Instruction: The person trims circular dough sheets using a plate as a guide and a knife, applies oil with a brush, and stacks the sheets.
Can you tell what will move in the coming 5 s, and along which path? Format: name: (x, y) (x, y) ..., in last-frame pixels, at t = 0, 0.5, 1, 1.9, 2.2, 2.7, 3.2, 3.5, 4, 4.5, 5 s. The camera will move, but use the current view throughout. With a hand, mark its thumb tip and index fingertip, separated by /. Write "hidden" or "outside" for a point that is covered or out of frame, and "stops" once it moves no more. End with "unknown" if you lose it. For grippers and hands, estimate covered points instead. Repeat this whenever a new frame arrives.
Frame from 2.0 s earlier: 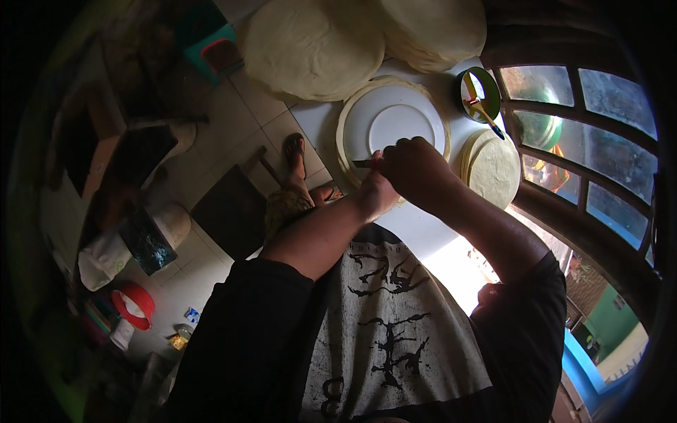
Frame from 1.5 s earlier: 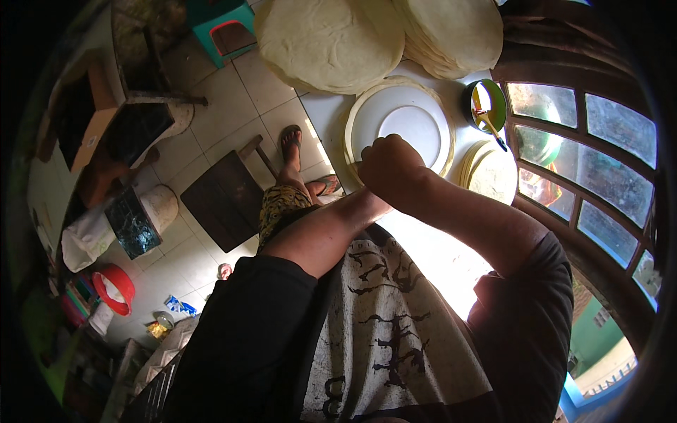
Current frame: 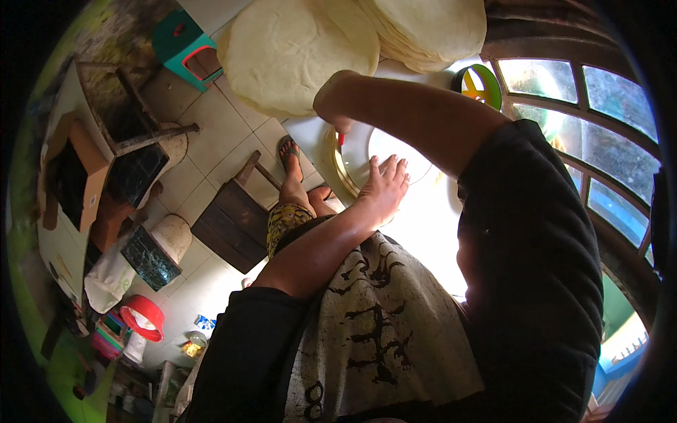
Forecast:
red utility knife: (341, 139) (362, 102) (390, 88) (407, 89) (423, 96) (442, 122) (446, 149) (444, 159) (436, 178) (425, 187) (410, 200)
left hand: (396, 196)/(406, 173) (392, 201)/(404, 176) (389, 201)/(403, 176) (382, 205)/(401, 177) (378, 205)/(398, 175) (374, 201)/(395, 173) (365, 200)/(392, 170) (364, 197)/(391, 168) (367, 173)/(393, 169) (363, 169)/(393, 170) (369, 158)/(392, 171)
right hand: (344, 128)/(340, 120) (375, 95)/(373, 88) (399, 92)/(402, 87) (418, 97)/(400, 95) (432, 106)/(419, 100) (445, 134)/(436, 119) (443, 166)/(439, 144) (437, 177)/(436, 153) (421, 196)/(429, 175) (404, 201)/(417, 188) (387, 210)/(403, 201)

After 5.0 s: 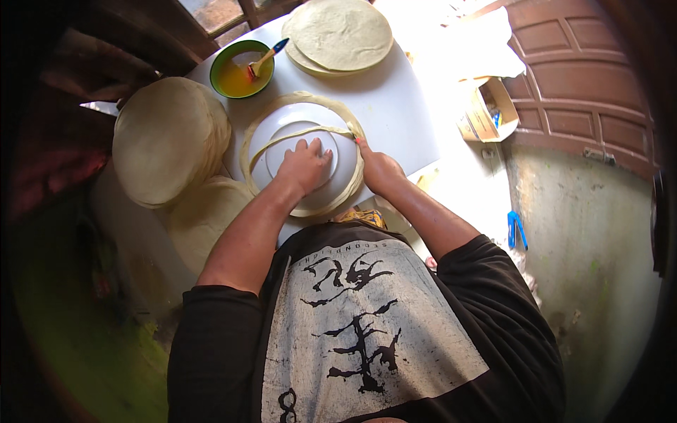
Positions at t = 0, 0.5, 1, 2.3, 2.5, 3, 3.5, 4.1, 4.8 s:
red utility knife: (359, 142) (358, 176) (347, 198) (407, 171) (401, 147) (404, 135) stops
bunch of long dough trimmings: (349, 124) (349, 124) (349, 124) (349, 124) (349, 124) (361, 119) (320, 103) (242, 162) (464, 133)
left hand: (313, 176)/(329, 152) (318, 170)/(334, 150) (323, 163)/(336, 148) (322, 164)/(336, 148) (318, 168)/(331, 150) (309, 185)/(322, 160) (311, 183)/(323, 159) (308, 251)/(290, 243) (319, 224)/(309, 211)
right hand: (368, 161)/(365, 138) (364, 190)/(369, 167) (347, 210)/(360, 190) (404, 187)/(407, 175) (399, 163)/(407, 152) (350, 142)/(359, 135) (336, 159)/(340, 147) (295, 209)/(274, 173) (561, 116)/(566, 96)

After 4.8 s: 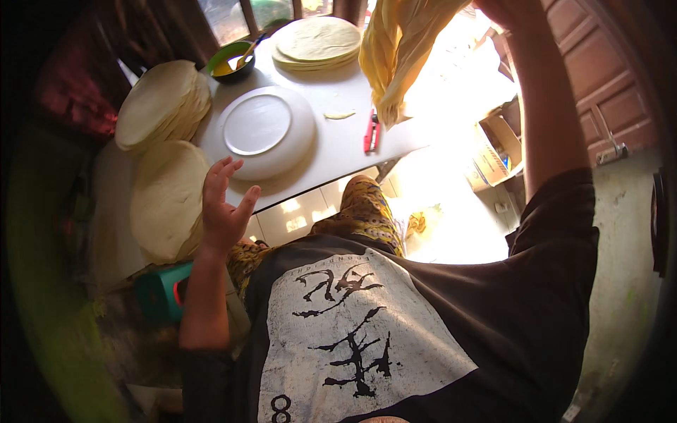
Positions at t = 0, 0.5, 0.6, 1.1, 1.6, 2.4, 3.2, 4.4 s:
red utility knife: (373, 127) (373, 127) (373, 127) (373, 127) (373, 127) (373, 127) (364, 110) (280, 91)
white plate with blue rim: (259, 129) (259, 129) (259, 129) (259, 129) (259, 129) (259, 129) (262, 133) (241, 131)
bunch of long dough trimmings: (402, 51) (511, 169) (523, 188) (416, 221) stops
left hand: (253, 192)/(240, 164) (250, 183)/(246, 161) (248, 183)/(244, 160) (245, 186)/(236, 161) (250, 184)/(219, 163) (237, 181)/(214, 175) (230, 153)/(214, 158) (228, 152)/(211, 158)

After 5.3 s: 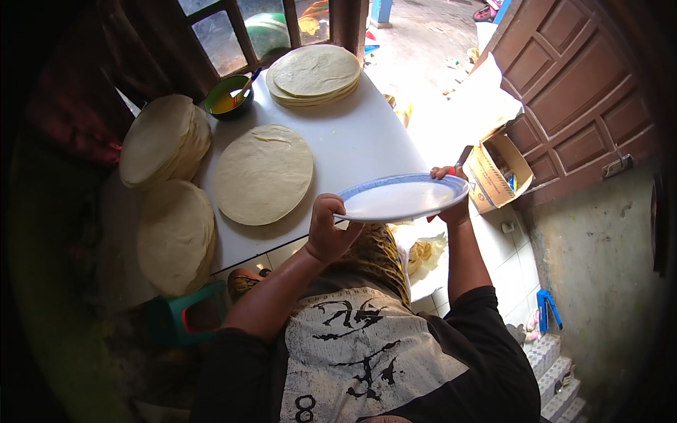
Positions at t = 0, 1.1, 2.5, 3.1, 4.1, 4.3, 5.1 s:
red utility knife: (454, 172) (391, 150) (349, 160) stops
white plate with blue rim: (402, 198) (373, 157) stops
stack of round dough sheets: (263, 174) (263, 174) (263, 174) (263, 174) (263, 174) (263, 174) (231, 190)
left hand: (364, 218)/(342, 210) (316, 225)/(312, 195) (271, 226)/(267, 213) (275, 227)/(267, 213) (286, 222)/(279, 204) (285, 221)/(279, 204) (278, 217)/(275, 211)
right hand: (461, 171)/(441, 173) (390, 155)/(396, 140) (305, 211)/(287, 199) (303, 210)/(289, 203) (301, 209)/(294, 204) stops

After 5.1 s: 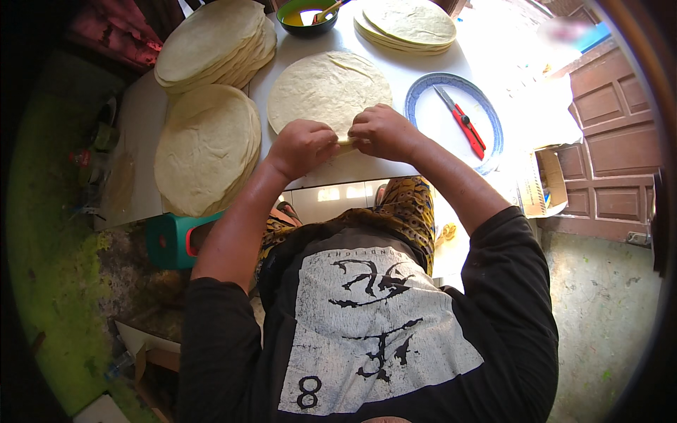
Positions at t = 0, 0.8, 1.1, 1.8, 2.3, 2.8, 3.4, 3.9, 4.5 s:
left hand: (335, 150)/(333, 142) (329, 135)/(333, 111) (325, 160)/(325, 152) (320, 159)/(320, 151) (320, 158)/(317, 153) (319, 156)/(316, 155) (319, 156)/(319, 152) (318, 147)/(318, 143) (323, 145)/(322, 127)
right hand: (360, 145)/(357, 138) (354, 104)/(352, 97) (359, 120)/(355, 114) (343, 78)/(340, 69) (347, 84)/(343, 74) (351, 91)/(349, 81) (352, 98)/(350, 89) (357, 109)/(354, 97) (350, 137)/(352, 131)

